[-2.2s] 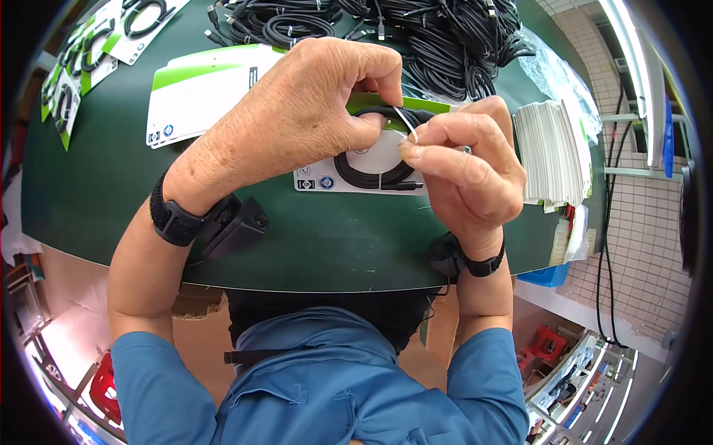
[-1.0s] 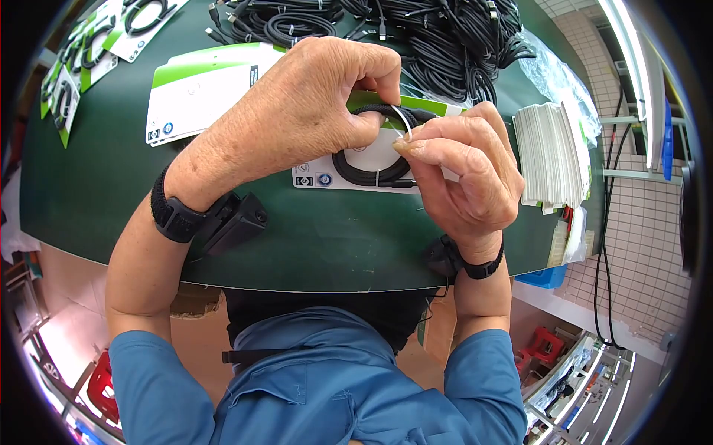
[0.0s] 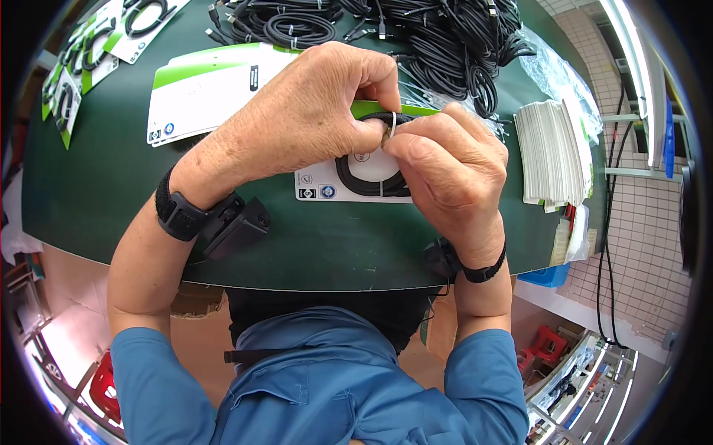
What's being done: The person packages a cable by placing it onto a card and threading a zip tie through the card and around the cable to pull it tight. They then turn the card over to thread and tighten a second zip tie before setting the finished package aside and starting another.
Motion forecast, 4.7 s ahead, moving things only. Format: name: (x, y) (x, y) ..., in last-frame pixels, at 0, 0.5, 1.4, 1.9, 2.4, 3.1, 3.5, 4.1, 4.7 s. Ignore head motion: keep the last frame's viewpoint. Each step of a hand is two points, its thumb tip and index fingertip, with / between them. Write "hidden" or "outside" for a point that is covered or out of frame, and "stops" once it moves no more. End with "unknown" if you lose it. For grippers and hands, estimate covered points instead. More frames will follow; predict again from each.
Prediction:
green and white packaging card: (383, 156) (387, 149) (411, 153) (419, 154) (394, 137) (383, 144) stops
coiled black cable: (377, 155) (376, 147) (388, 151) (394, 152) (379, 135) (372, 138) stops
white zip tie: (393, 123) (387, 118) (383, 116) (383, 117) (384, 105) (388, 109) (391, 111) (405, 115) (405, 119)
left hand: (367, 124)/(372, 110) (366, 116)/(373, 104) (368, 122)/(376, 102) (379, 124)/(384, 100) (366, 106)/(375, 89) (373, 116)/(368, 97) (357, 115)/(363, 100) (356, 107)/(363, 92) (360, 110)/(372, 92)
right hand: (400, 148)/(401, 145) (407, 137)/(423, 130) (433, 127)/(415, 98) (440, 166)/(417, 113) (473, 92)/(491, 78) (391, 134)/(401, 127) (401, 140)/(407, 130) (399, 138)/(414, 135) (403, 145)/(418, 151)

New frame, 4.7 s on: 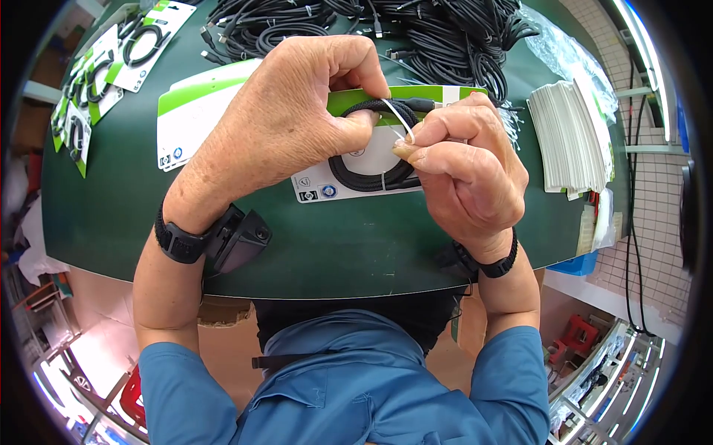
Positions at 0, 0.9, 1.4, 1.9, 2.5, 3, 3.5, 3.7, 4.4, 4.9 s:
green and white packaging card: (384, 145) (378, 153) (376, 153) (375, 153) (376, 156) (377, 158) (390, 151) (406, 151) (423, 153) (418, 180)
coiled black cable: (372, 146) (368, 152) (366, 152) (366, 154) (369, 157) (369, 158) (374, 152) (383, 151) (394, 157) (393, 179)
white zip tie: (403, 121) (401, 123) (397, 122) (396, 121) (404, 114) (395, 119) (379, 121) (380, 118) (381, 122) (390, 154)
left hand: (357, 116)/(367, 97) (355, 122)/(362, 106) (351, 122)/(361, 108) (352, 123)/(360, 110) (355, 125)/(363, 113) (361, 128)/(366, 115) (359, 125)/(366, 113) (369, 119)/(374, 106) (373, 123)/(383, 103) (371, 152)/(413, 129)
right hand: (405, 148)/(417, 155) (398, 149)/(416, 153) (394, 150)/(409, 152) (391, 147)/(403, 149) (392, 136)/(411, 137) (391, 137)/(403, 136) (441, 109)/(453, 94) (495, 65)/(489, 55) (406, 175)/(390, 106) (411, 126)/(422, 119)

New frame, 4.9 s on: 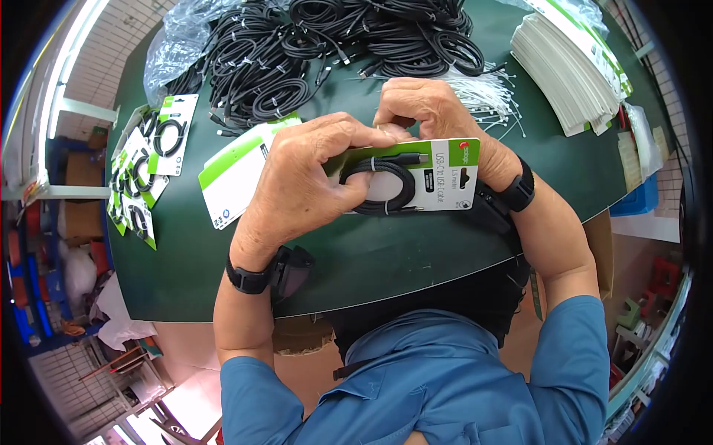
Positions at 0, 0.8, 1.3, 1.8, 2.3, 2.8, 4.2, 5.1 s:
green and white packaging card: (401, 178) (407, 178) (384, 151) (348, 95) (333, 96) (374, 123) (342, 104) (343, 88)
coiled black cable: (379, 185) (384, 185) (368, 160) (355, 106) (344, 104) (383, 131) (346, 106) (355, 106)
white zip tie: (373, 165) (380, 157) (381, 122) (382, 78) (379, 88) hidden (378, 91) (391, 94)
left hand: (355, 169)/(378, 139) (373, 183)/(383, 160) (362, 149)/(367, 116) (320, 95)/(263, 54) (311, 95)/(285, 73) (368, 121)/(338, 91) (318, 94)/(304, 81) (331, 109)/(311, 80)
right hand: (386, 133)/(394, 123) (402, 134)/(399, 129) (401, 107)/(389, 82) (391, 116)/(403, 89) (379, 119)/(384, 83) (372, 116)/(367, 51) (428, 59)/(422, 51) (437, 86)/(438, 84)

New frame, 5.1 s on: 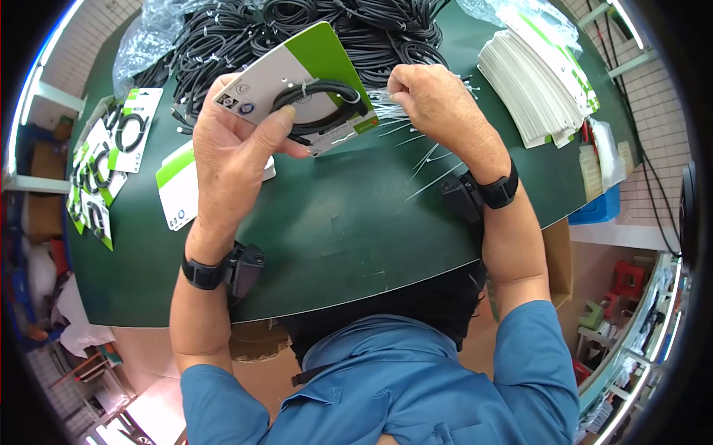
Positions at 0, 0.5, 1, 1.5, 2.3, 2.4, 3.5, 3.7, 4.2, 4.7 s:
green and white packaging card: (306, 91) (357, 148) (344, 140) (311, 106) (305, 106) (301, 103) (293, 108) (293, 112) (290, 111) (291, 104)
white zip tie: (353, 99) (373, 104) (363, 87) (317, 54) (315, 55) (315, 51) (328, 53) (326, 56) (329, 56) (339, 68)
white zip tie: hidden (404, 50) (407, 83) (385, 56) (378, 56) (420, 88) (391, 145) (389, 151) (398, 162) (383, 163)
left hand: (292, 111)/(275, 81) (337, 171)/(349, 140) (338, 168)/(346, 142) (312, 133)/(309, 108) (309, 136)/(299, 114) (310, 133)/(294, 121) (322, 145)/(293, 135) (318, 141)/(298, 135) (312, 140)/(295, 145) (332, 149)/(297, 146)
right hand: (400, 95)/(401, 93) (398, 52)/(401, 56) (401, 54)/(391, 53) (389, 54)/(375, 47) (380, 67)/(376, 59) (381, 78)/(375, 66) (344, 132)/(340, 115) (349, 140)/(336, 123) (350, 141)/(340, 132) (349, 144)/(337, 134)

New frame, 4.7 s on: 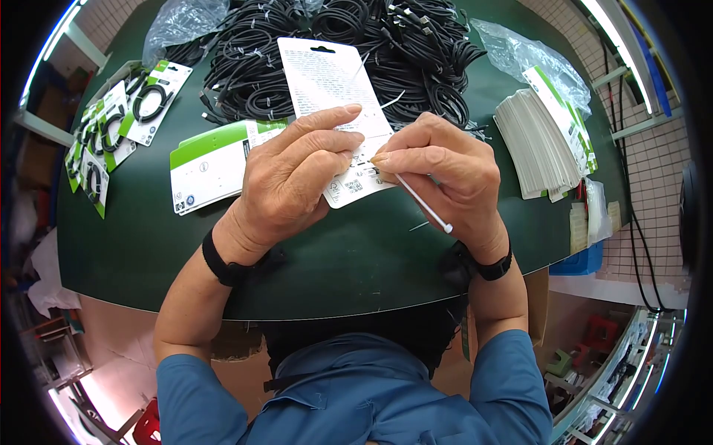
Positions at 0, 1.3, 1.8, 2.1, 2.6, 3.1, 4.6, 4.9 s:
green and white packaging card: (340, 122) (334, 115) (336, 117) (336, 120) (335, 118) (348, 129) (349, 168) (358, 169)
white zip tie: (414, 195) (398, 196) (401, 205) (395, 204) (395, 200) (423, 156) (345, 85) (358, 79)
left hand: (366, 172)/(340, 163) (361, 164)/(320, 170) (351, 159)/(319, 171) (355, 160)/(322, 171) (351, 160)/(322, 170) (364, 165)/(358, 168) (331, 118)/(333, 122) (347, 130)/(346, 122)
right hand: (385, 172)/(382, 161) (367, 179)/(363, 167) (366, 182)/(364, 172) (366, 181)/(363, 172) (367, 179)/(364, 166) (383, 164)/(379, 149) (369, 169)/(355, 163) (371, 167)/(370, 159)

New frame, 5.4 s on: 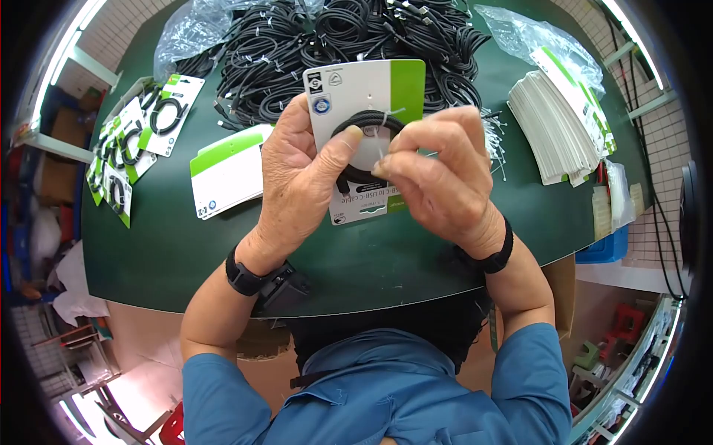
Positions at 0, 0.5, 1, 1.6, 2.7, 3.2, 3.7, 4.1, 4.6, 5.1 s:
green and white packaging card: (365, 139) (355, 133) (357, 135) (368, 145) (380, 156) stops
coiled black cable: (368, 148) (362, 141) (365, 143) (372, 153) (383, 164) (381, 163) (380, 163) (380, 162) (382, 166) (385, 175)
white zip tie: (380, 154) (363, 154) (365, 154) (391, 190) (408, 146) (394, 127) (393, 127) (388, 129) (405, 158) hidden
left hand: (356, 135)/(345, 93) (338, 123)/(329, 86) (340, 125)/(332, 89) (355, 134)/(351, 101) (374, 149)/(371, 113) (372, 149)/(369, 112) (370, 147)/(368, 110) (371, 147)/(367, 111) (376, 151)/(372, 115) (373, 162)/(369, 120)
right hand: (382, 163)/(394, 161) (362, 203)/(383, 198) (360, 206)/(380, 202) (376, 173)/(368, 166) (405, 151)/(393, 141) (406, 158)/(393, 141) (401, 154)/(391, 145) (396, 154)/(387, 147) (403, 140)/(402, 131) (412, 144)/(411, 132)

